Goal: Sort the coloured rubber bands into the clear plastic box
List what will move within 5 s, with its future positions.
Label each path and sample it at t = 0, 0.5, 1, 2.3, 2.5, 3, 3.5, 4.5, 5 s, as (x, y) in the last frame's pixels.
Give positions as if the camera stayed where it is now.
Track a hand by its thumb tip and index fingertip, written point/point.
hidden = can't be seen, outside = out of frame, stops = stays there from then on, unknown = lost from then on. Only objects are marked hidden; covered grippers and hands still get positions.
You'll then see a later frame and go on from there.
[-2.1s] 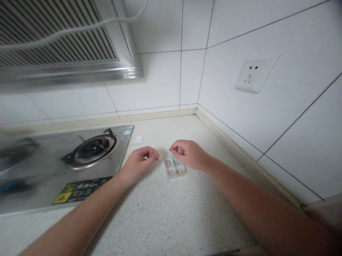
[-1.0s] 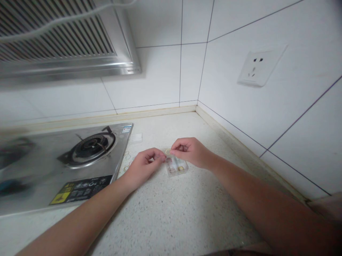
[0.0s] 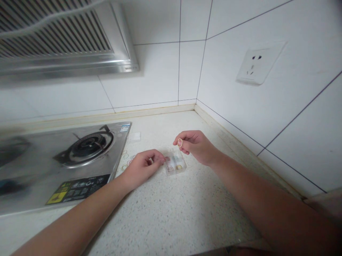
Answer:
yellow rubber band: (180, 143) (186, 140) (185, 137) (184, 135) (185, 136) (184, 137) (187, 139) (187, 137) (188, 137)
right hand: (175, 143)/(173, 146) (181, 141)/(181, 144) (182, 137)/(181, 140) (180, 140)/(184, 139) (181, 140)/(186, 140) (181, 140)/(184, 140) (181, 138)/(182, 141) (182, 136)/(178, 139) (183, 135)/(178, 138)

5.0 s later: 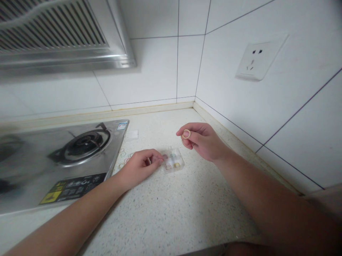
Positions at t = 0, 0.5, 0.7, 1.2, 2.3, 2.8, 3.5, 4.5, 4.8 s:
yellow rubber band: (186, 134) (181, 132) (181, 132) (181, 131) (184, 129) (188, 123) (187, 129) (183, 134) (183, 136)

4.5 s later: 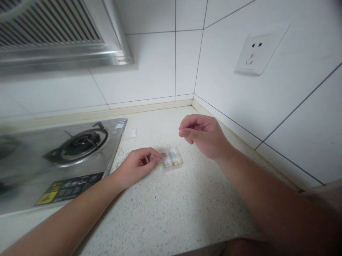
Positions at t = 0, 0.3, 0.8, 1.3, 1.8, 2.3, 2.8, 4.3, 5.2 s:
yellow rubber band: (181, 131) (181, 134) (180, 131) (174, 137) (172, 158) hidden hidden hidden hidden
left hand: (159, 159)/(160, 162) (159, 159)/(160, 161) (159, 159)/(160, 161) (158, 159)/(160, 161) (158, 159)/(159, 161) (158, 158)/(159, 161) (137, 142)/(138, 141) (119, 152)/(120, 153) (162, 148)/(161, 152)
right hand: (176, 133)/(180, 131) (177, 133)/(179, 129) (178, 129)/(176, 126) (174, 134)/(172, 132) (173, 159)/(172, 159) (174, 162)/(173, 164) (174, 148)/(173, 150) (174, 149)/(175, 151) (168, 153)/(168, 154)

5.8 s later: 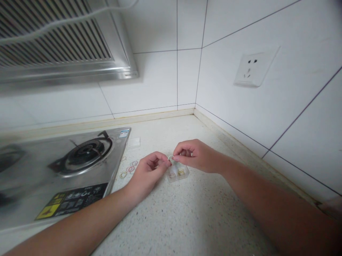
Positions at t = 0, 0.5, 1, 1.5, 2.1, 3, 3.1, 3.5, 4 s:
pale green rubber band: (171, 159) (171, 160) (173, 163) (173, 157) (176, 144) (177, 144) (177, 143) (179, 145) (178, 141)
left hand: (173, 161)/(168, 164) (171, 159)/(168, 164) (173, 161)/(169, 166) (174, 164)/(171, 172) (175, 166)/(172, 173) (173, 166)/(169, 173) stops
right hand: (174, 160)/(174, 162) (175, 159)/(174, 161) (175, 162)/(170, 162) (174, 158)/(176, 158) (177, 144)/(179, 146) (178, 142)/(180, 146) (178, 142)/(180, 145) (178, 141)/(179, 145) (178, 146)/(180, 143)

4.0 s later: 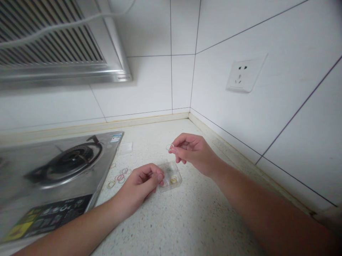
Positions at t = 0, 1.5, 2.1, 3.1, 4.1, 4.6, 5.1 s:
pale green rubber band: (169, 147) (161, 166) (171, 161) hidden hidden hidden hidden
pink rubber band: hidden hidden hidden hidden (127, 169) (144, 167) (160, 171)
left hand: (163, 173)/(160, 182) (159, 170)/(158, 183) (160, 169)/(161, 183) (148, 159)/(152, 169) (125, 169)/(125, 169) (144, 164)/(143, 166) (160, 168)/(157, 172)
right hand: (169, 153)/(172, 150) (164, 168)/(165, 167) (172, 162)/(172, 163) (174, 162)/(172, 163) (174, 162)/(173, 164) (174, 166)/(172, 166) (173, 166)/(173, 168)

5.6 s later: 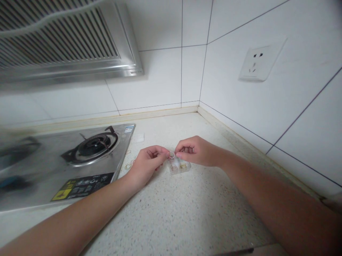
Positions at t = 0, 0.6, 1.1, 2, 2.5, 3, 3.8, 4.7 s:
left hand: (171, 152)/(169, 156) (174, 156)/(171, 159) (174, 155)/(169, 158) (174, 156)/(171, 160) (173, 157)/(171, 162) (172, 154)/(170, 159) (174, 155)/(171, 162) (173, 157)/(171, 163)

